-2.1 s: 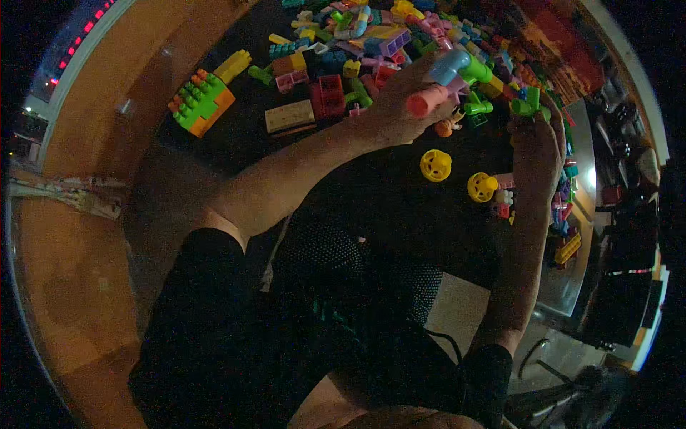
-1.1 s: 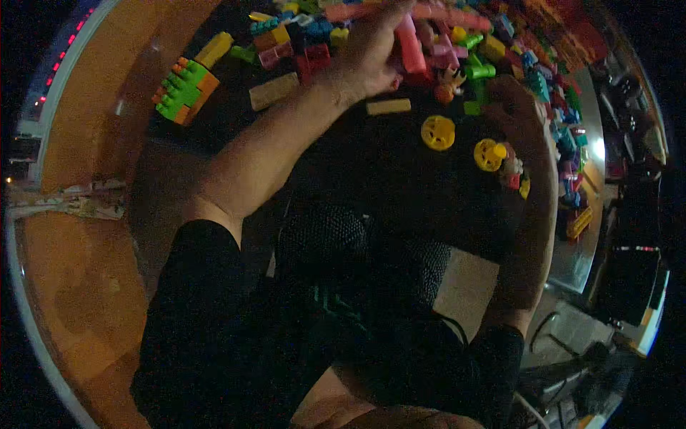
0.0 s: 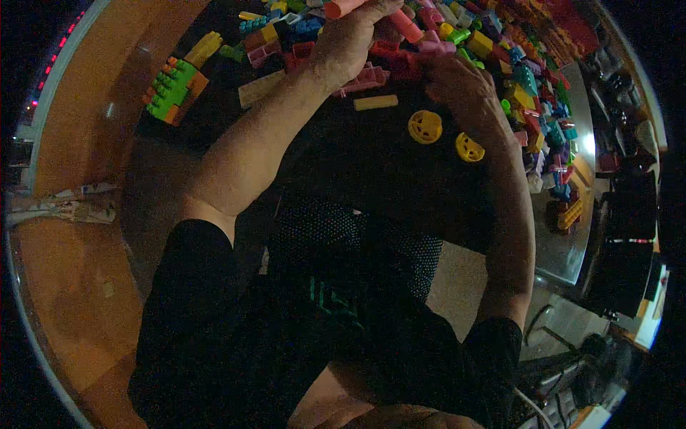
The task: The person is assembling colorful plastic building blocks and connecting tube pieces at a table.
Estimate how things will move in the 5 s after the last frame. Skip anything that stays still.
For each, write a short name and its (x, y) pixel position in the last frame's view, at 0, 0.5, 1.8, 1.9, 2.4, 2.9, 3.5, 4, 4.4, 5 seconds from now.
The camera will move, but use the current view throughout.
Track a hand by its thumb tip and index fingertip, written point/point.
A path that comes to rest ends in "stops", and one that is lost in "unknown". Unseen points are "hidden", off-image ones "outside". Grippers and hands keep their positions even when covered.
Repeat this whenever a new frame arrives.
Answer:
branched pink, green and blue tube assembly: (377, 4) outside (393, 5) (391, 3) outside (405, 7) (418, 14) (414, 8) outside (441, 23)
salmon pink elbow tube: hidden hidden (461, 56) (466, 55) (460, 49) (463, 49) (441, 78) stops
left hand: outside outside (405, 9)/(418, 6) (406, 12)/(419, 4) (397, 6)/(407, 7) (419, 18)/(431, 18) (429, 28)/(443, 21) (406, 13)/(429, 23) outside outside
right hand: (437, 84)/(431, 62) (433, 52)/(426, 37) (479, 59)/(480, 56) (484, 58)/(483, 55) (470, 58)/(473, 62) (482, 59)/(481, 52) (444, 79)/(455, 73) (501, 63)/(505, 58) (553, 74)/(554, 67) (511, 107)/(505, 89)

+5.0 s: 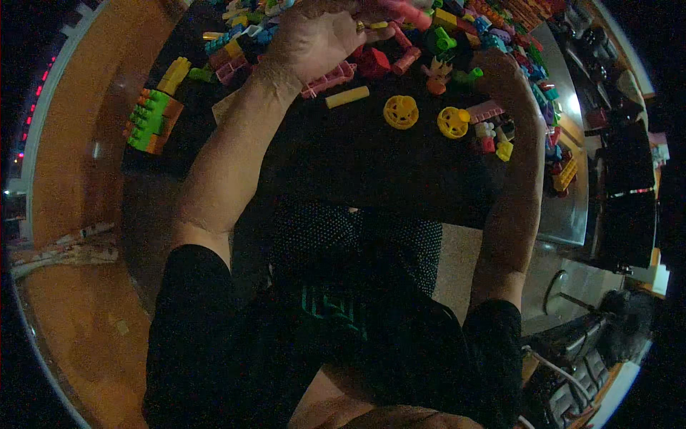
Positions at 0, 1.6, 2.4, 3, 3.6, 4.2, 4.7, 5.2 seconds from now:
branched pink, green and blue tube assembly: (391, 5) (364, 28) (348, 14) (340, 15) (340, 16) (379, 56) (360, 72) (334, 58)
green tube connector: (468, 76) (425, 29) (472, 9) (477, 3) (470, 13) (468, 13) (452, 13) (433, 4)
left hand: outside (401, 41)/(406, 28) (377, 9)/(393, 13) (364, 1)/(378, 2) (370, 8)/(382, 5) (439, 85)/(464, 26) (375, 9)/(413, 27) outside/(353, 5)
right hand: (485, 76)/(475, 60) (426, 43)/(428, 13) (484, 34)/(483, 23) (478, 25)/(471, 7) (457, 34)/(459, 19) (469, 29)/(453, 15) (471, 36)/(451, 20) (476, 46)/(472, 36)

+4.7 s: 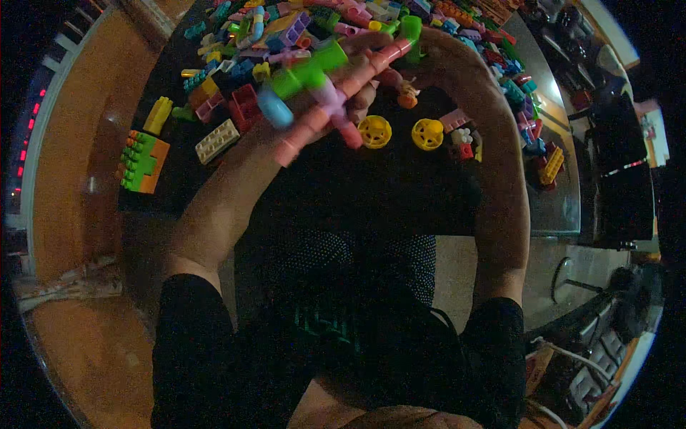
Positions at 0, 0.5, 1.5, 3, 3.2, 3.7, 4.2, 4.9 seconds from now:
branched pink, green and blue tube assembly: (330, 101) (305, 89) (319, 141) (311, 112) (319, 109) (275, 90) (252, 66) (227, 53)
green tube connector: (411, 30) (392, 25) (350, 18) (324, 7) (334, 9) hidden hidden hidden
salmon pink straight tube: hidden hidden (394, 44) (395, 56) (391, 62) (371, 76) (385, 83) hidden
left hand: (338, 35)/(379, 47) (281, 10)/(316, 34) (328, 28)/(361, 68) (295, 5)/(335, 13) (298, 9)/(331, 16) (231, 27)/(279, 44) (205, 14)/(245, 16) (169, 57)/(174, 44)
right hand: (439, 45)/(419, 30) (448, 53)/(444, 43) (394, 53)/(397, 42) (404, 46)/(385, 23) (402, 56)/(387, 32) (374, 89)/(369, 64) (392, 83)/(389, 77) (362, 83)/(347, 69)

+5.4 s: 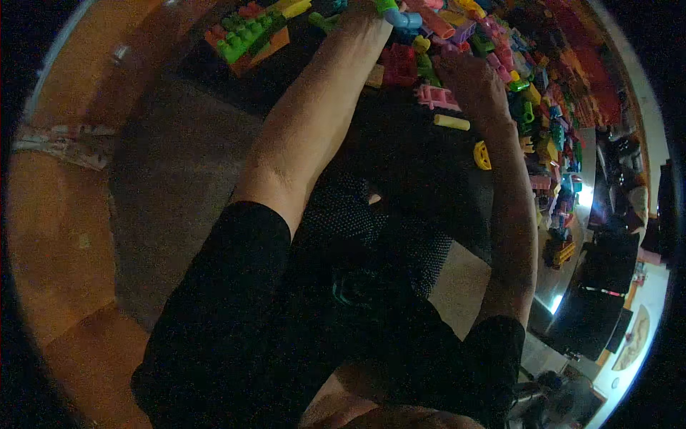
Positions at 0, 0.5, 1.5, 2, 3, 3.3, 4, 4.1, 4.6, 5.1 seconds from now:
branched pink, green and blue tube assembly: (411, 9) (313, 4) (400, 11) (400, 38) (468, 46) (466, 47) (452, 32) (451, 29) (448, 25) (455, 29)
salmon pink straight tube: hidden hidden hidden hidden (561, 112) (534, 87) (524, 98) (528, 99) (521, 99) (526, 105)
pale yellow stick: (451, 122) (451, 122) (438, 160) (428, 205) hidden hidden hidden hidden hidden hidden
pink wagon base block: (439, 98) (450, 108) (469, 128) (482, 124) stops
yellow wheel piece: (485, 156) (486, 161) (490, 172) (494, 171) (502, 169) stops
red rectangular block: (400, 65) (390, 69) (463, 78) (491, 84) stops
red wagon base block: (470, 76) (477, 79) (494, 101) (499, 109) (499, 109) hidden hidden hidden hidden hidden
left hand: (359, 2)/outside outside outside outside outside/(484, 3) outside/(463, 14) outside/(454, 8) outside/(450, 3) outside/(440, 5) outside/(448, 1)
right hand: (449, 72)/(449, 63) (401, 62)/(389, 41) (458, 87)/(451, 68) (442, 168)/(439, 145) (549, 119)/(551, 110) (521, 104)/(529, 90) (522, 105)/(512, 86) (533, 110)/(516, 89) (534, 111)/(515, 91) (530, 109)/(529, 93)

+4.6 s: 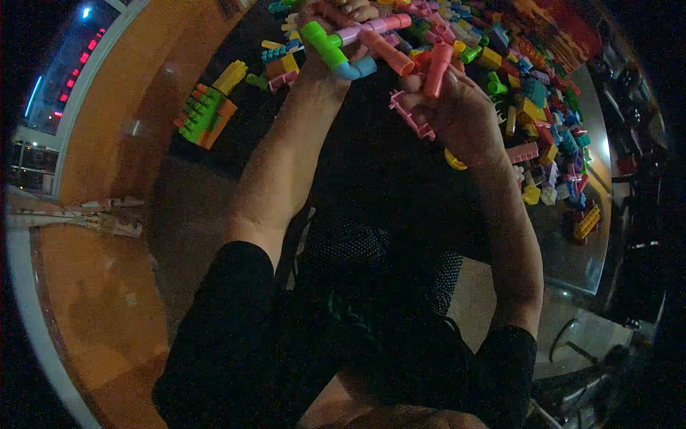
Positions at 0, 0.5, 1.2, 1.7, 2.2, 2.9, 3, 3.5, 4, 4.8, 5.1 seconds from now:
branched pink, green and blue tube assembly: (364, 31) (367, 32) (360, 29) (373, 35) (417, 16) outside outside outside outside hidden hidden
salmon pink straight tube: (437, 70) (441, 74) (423, 85) (427, 87) (461, 58) hidden hidden hidden hidden hidden hidden
long orange block: hidden hidden hidden hidden hidden hidden hidden hidden hidden (520, 42) (526, 26)
left hand: (326, 6)/(335, 19) outside/(331, 14) outside/(328, 11) (374, 3)/(359, 22) outside (461, 105)/(456, 93) (471, 106)/(460, 94) (459, 101)/(469, 86) (455, 115)/(463, 102) (457, 91)/(459, 81) (452, 88)/(454, 66)
right hand: (457, 75)/(429, 65) (444, 76)/(440, 58) (425, 78)/(420, 77) (426, 79)/(424, 75) (465, 60)/(460, 51) unknown

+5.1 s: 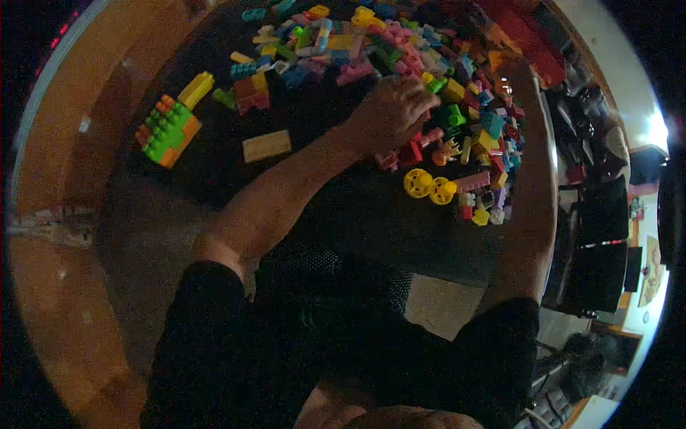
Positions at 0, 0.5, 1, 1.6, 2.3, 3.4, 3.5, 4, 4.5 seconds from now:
long orange block: (497, 61) (421, 88) (436, 99) (421, 68) (347, 71) (350, 87) stops
left hand: (418, 121)/(424, 100) (439, 107)/(424, 58) (448, 126)/(453, 75) (428, 91)/(430, 45) (400, 100)/(414, 84) (426, 89)/(433, 83) (429, 90)/(439, 87) (431, 93)/(436, 86) (438, 100)/(433, 90)
right hand: (487, 76)/(482, 57) (441, 83)/(436, 64) (380, 25)/(373, 12) (373, 39)/(364, 19) (450, 123)/(458, 99) (444, 124)/(452, 95) (441, 127)/(454, 96) (437, 128)/(453, 96) (437, 132)/(450, 98)

